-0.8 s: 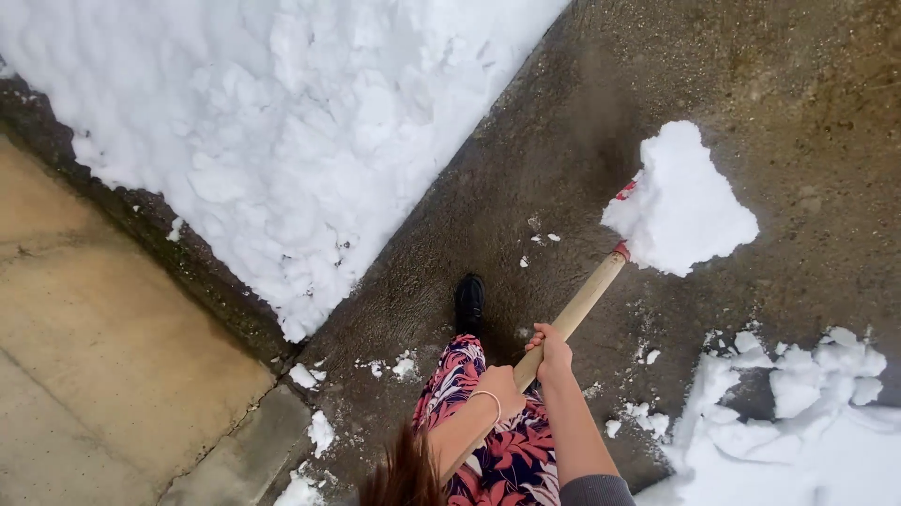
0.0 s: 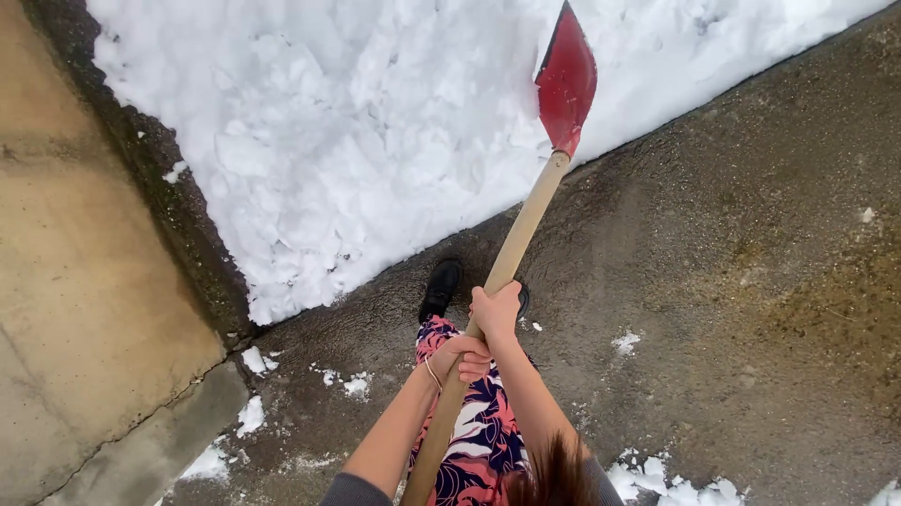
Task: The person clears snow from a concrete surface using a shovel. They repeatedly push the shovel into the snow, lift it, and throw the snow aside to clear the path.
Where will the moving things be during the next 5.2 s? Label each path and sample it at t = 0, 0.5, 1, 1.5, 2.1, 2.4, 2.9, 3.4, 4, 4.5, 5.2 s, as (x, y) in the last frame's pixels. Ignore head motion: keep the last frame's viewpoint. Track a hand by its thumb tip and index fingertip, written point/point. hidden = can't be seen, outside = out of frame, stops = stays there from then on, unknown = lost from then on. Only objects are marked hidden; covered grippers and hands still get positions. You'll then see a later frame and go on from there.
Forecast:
red shovel with wooden handle: (532, 214) (546, 262) (551, 368) (553, 443) (610, 501) outside outside outside outside outside (687, 482)
left hand: (489, 357)/(476, 352) (468, 383)/(465, 369) (433, 390)/(432, 385) (480, 430)/(481, 425) outside/(566, 492) outside outside outside outside outside outside
right hand: (480, 293)/(501, 289) (474, 308)/(479, 314) (495, 358)/(490, 368) (508, 405)/(511, 418) (579, 458)/(574, 464) (632, 488)/(626, 495) outside outside outside outside (602, 493)/(609, 503)

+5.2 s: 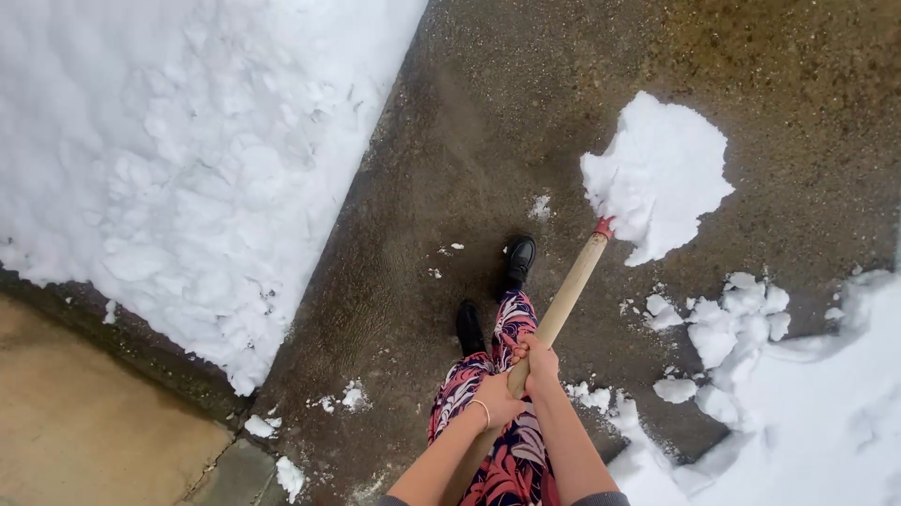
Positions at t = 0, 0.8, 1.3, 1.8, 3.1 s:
red shovel with wooden handle: (577, 278) (294, 63) (249, 50) (301, 33) (622, 278)
left hand: (519, 404)/(516, 399) (328, 191)/(321, 191) (284, 183)/(272, 190) (276, 177)/(263, 175) (537, 276)/(532, 272)
right hand: (518, 338)/(527, 342) (294, 162)/(326, 151) (226, 145)/(269, 129) (261, 138)/(277, 133) (568, 249)/(562, 267)

